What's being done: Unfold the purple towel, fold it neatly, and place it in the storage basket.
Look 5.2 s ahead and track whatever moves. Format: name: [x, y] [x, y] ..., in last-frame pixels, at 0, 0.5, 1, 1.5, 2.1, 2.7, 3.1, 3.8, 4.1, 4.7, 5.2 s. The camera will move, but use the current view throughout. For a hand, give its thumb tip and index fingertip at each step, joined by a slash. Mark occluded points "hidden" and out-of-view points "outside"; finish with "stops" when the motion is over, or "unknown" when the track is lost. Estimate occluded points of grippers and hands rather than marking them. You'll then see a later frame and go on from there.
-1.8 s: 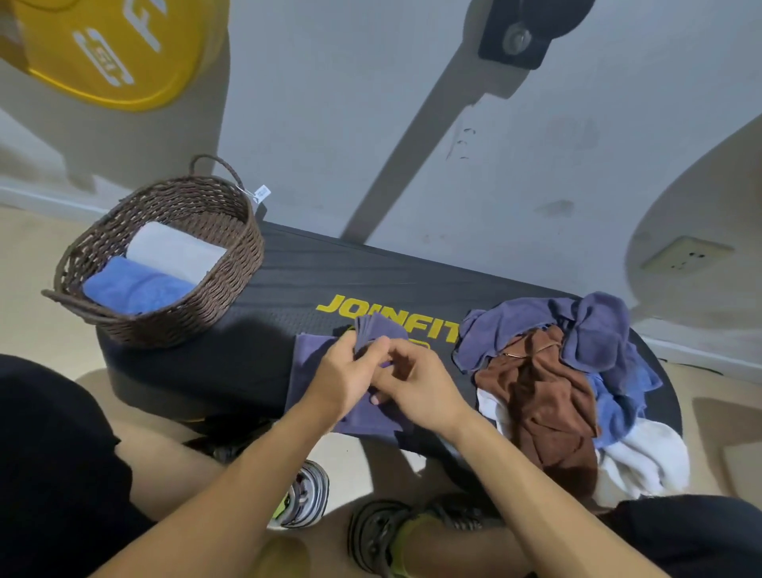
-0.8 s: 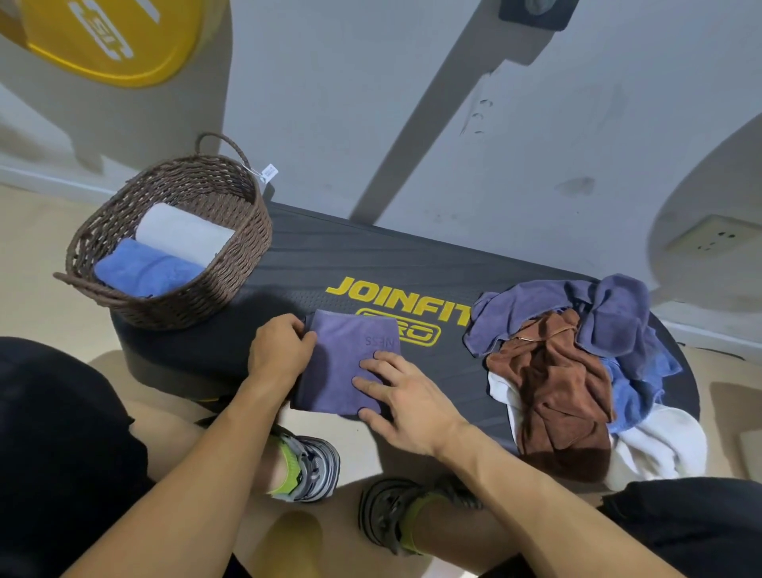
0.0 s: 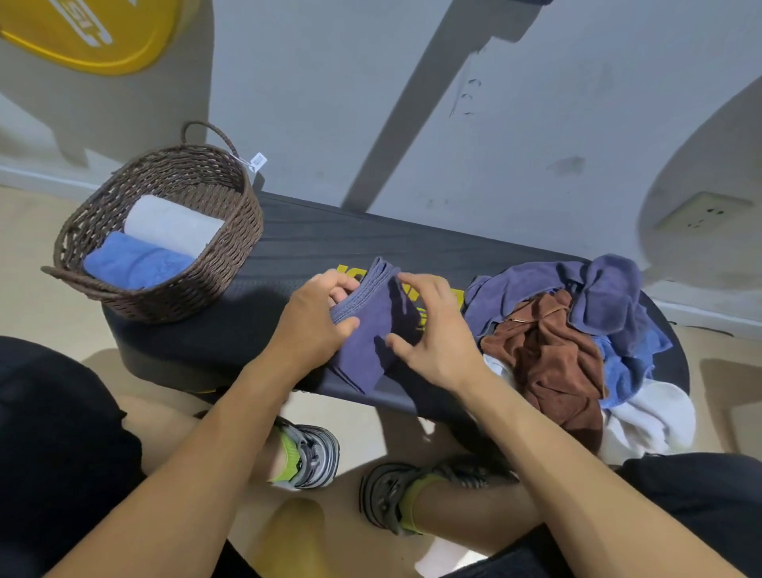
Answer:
purple towel: [371, 327] [413, 359] [404, 361] [400, 360] [387, 353] [394, 345] [389, 359] [387, 361] [387, 362] [394, 353] [401, 353]
left hand: [354, 322]/[358, 293] [366, 297]/[376, 284] [364, 344]/[352, 320] [350, 353]/[371, 321] [371, 379]/[380, 374] [374, 380]/[373, 362] [360, 344]/[348, 349] [357, 330]/[335, 348] [354, 329]/[327, 363] [372, 323]/[369, 338] [403, 319]/[404, 309]
right hand: [389, 337]/[400, 278] [442, 320]/[426, 325] [438, 325]/[441, 340] [437, 324]/[442, 329] [397, 377]/[400, 361] [407, 373]/[408, 366] [414, 361]/[425, 357] [428, 345]/[445, 344] [432, 341]/[438, 354] [434, 342]/[437, 347] [386, 369]/[382, 306]

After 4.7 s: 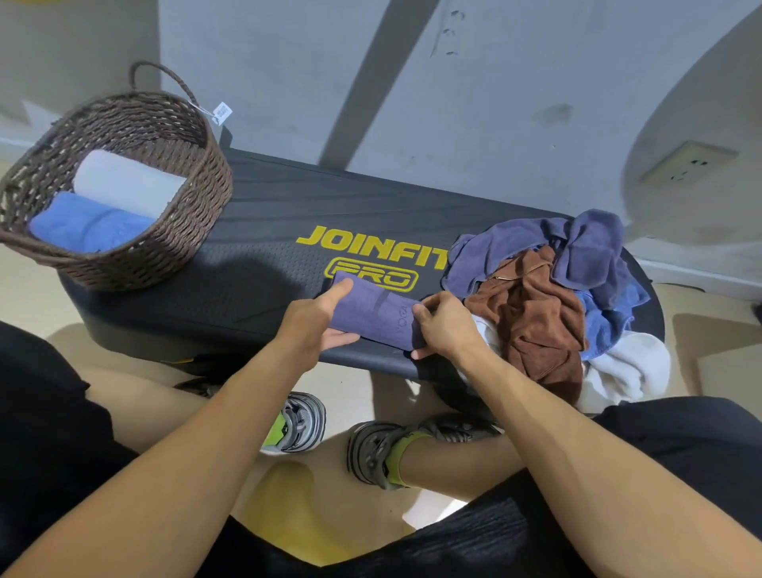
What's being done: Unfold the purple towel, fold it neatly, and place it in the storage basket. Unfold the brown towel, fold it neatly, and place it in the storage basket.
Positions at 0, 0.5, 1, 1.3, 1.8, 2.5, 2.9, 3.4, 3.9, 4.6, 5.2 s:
purple towel: [376, 313] [385, 311] [233, 230] [143, 132] [154, 142] [152, 149] [166, 156] [169, 147] [158, 145] stops
brown towel: [538, 317] [538, 317] [538, 317] [538, 317] [538, 317] [538, 317] [538, 317] [538, 317] [538, 317] [555, 335] [408, 285]
left hand: [353, 283]/[350, 300] [384, 274]/[385, 265] [201, 188]/[210, 173] [85, 93]/[90, 76] [114, 114]/[112, 104] [122, 151]/[107, 132] [128, 153]/[134, 144] [140, 117]/[150, 116] [441, 287]/[436, 269] [520, 310]/[530, 296] [378, 280]/[364, 270]
right hand: [418, 302]/[421, 308] [368, 328]/[362, 264] [242, 235]/[243, 228] [140, 112]/[148, 114] [162, 133]/[169, 123] [160, 141]/[154, 121] [190, 168]/[170, 143] [271, 146]/[269, 134] [551, 291]/[548, 276] [531, 295]/[535, 284] [408, 284]/[412, 276]

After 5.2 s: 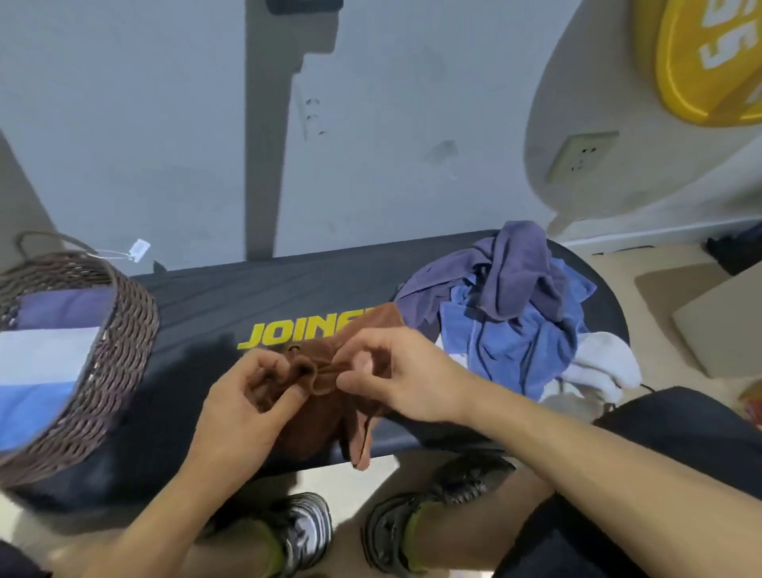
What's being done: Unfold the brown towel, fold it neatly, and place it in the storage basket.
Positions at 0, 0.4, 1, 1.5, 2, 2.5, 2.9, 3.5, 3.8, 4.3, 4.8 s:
brown towel: [331, 393] [330, 383] [307, 377] [299, 413] [306, 429] [297, 419] [288, 431] [297, 390] [309, 390] [326, 379] [320, 396]
left hand: [309, 387]/[293, 380] [255, 407]/[238, 407] [329, 400]/[310, 377] [276, 369]/[271, 369] [288, 376]/[296, 384] [254, 352]/[265, 367] [236, 380]/[233, 389] [234, 382]/[212, 371] [287, 393]/[273, 368] [277, 388]/[264, 379] [275, 372]/[265, 403]
right hand: [341, 380]/[343, 370] [331, 440]/[334, 395] [317, 381]/[315, 370] [341, 403]/[343, 402] [334, 402]/[342, 395] [325, 396]/[340, 365] [345, 418]/[348, 416] [328, 406]/[334, 367] [337, 395]/[342, 393] [352, 329]/[353, 335] [322, 400]/[363, 392]

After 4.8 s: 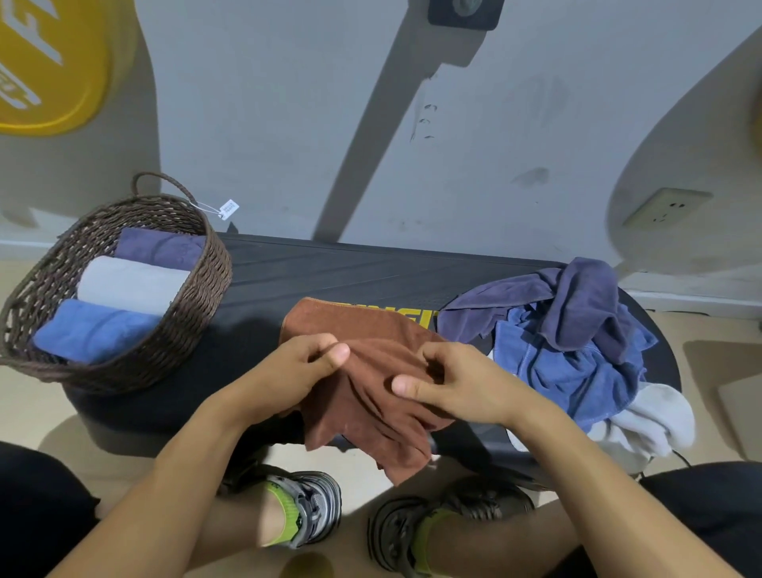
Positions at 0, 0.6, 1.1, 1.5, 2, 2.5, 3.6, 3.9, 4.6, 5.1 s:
brown towel: [367, 381] [376, 384] [359, 385] [356, 385] [359, 355] [362, 342] [361, 366] [363, 369] [352, 368] [354, 363]
left hand: [350, 346]/[335, 373] [307, 326]/[306, 345] [290, 330]/[275, 333] [325, 315]/[306, 321] [298, 276]/[284, 275] [308, 305]/[299, 284] [289, 387]/[267, 379] [278, 376]/[274, 387] [301, 389]/[289, 387] [286, 385]/[280, 382]
right hand: [392, 382]/[426, 385] [427, 358]/[416, 343] [431, 348]/[438, 353] [410, 333]/[439, 331] [444, 290]/[446, 275] [424, 318]/[431, 313] [434, 412]/[455, 421] [455, 428]/[464, 431] [291, 340]/[292, 327] [326, 314]/[334, 315]

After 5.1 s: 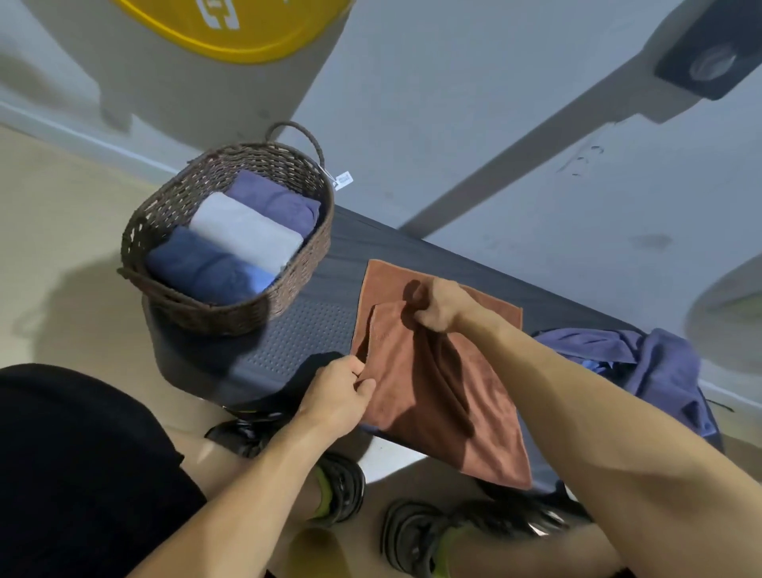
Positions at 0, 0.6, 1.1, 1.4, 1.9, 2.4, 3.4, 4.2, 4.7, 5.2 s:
brown towel: [438, 372] [433, 374] [424, 367] [414, 364] [411, 359] [408, 362] [423, 329] [434, 329] [373, 329] [395, 323]
left hand: [372, 375]/[365, 370] [369, 413]/[357, 410] [345, 394]/[327, 400] [336, 405]/[316, 414] [335, 406]/[317, 413] [321, 387]/[308, 389] [354, 348]/[350, 354] [371, 363]/[370, 368] [296, 360]/[284, 372] [352, 363]/[341, 350]
right hand: [416, 315]/[422, 318] [418, 298]/[416, 304] [389, 271]/[395, 276] [389, 269]/[380, 272] [391, 259]/[381, 257] [368, 266]/[381, 263] [439, 224]/[430, 218] [436, 205]/[430, 202] [347, 235]/[352, 233] [471, 354]/[474, 354]

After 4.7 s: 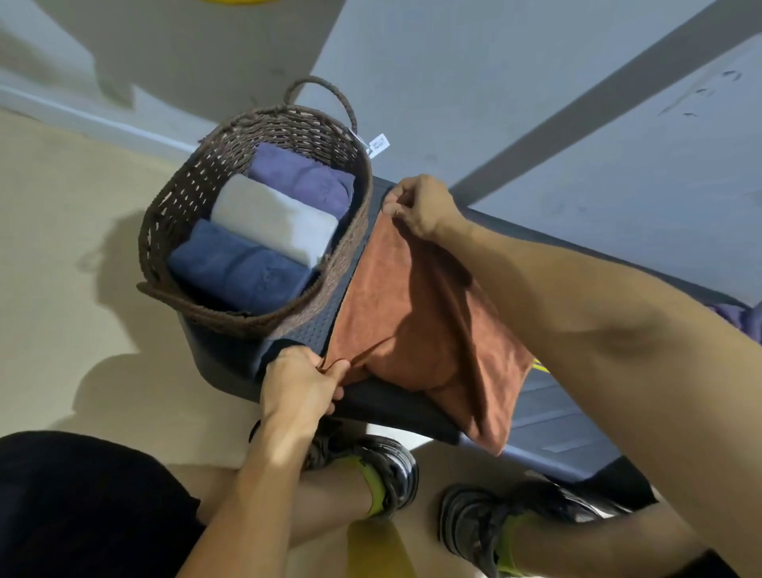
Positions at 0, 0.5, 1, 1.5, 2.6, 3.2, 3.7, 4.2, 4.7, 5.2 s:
brown towel: [423, 319] [453, 317] [468, 330] [487, 342] [471, 334] [459, 342] [472, 353] [445, 344] stops
left hand: [341, 359]/[330, 374] [407, 368]/[395, 355] [470, 442]/[473, 428] [521, 407]/[519, 411] [337, 357]/[330, 357] [321, 378]/[317, 374] [414, 365]/[398, 324] [405, 342]/[406, 274] [407, 347]/[409, 277] [445, 253]/[449, 241]
right hand: [385, 210]/[391, 208] [541, 346]/[545, 346] [484, 457]/[501, 443] [527, 418]/[543, 412] [545, 412]/[564, 422] [532, 458]/[552, 467] [551, 382]/[558, 397] [520, 325]/[527, 312] [549, 278]/[560, 300] [552, 284]/[556, 294]

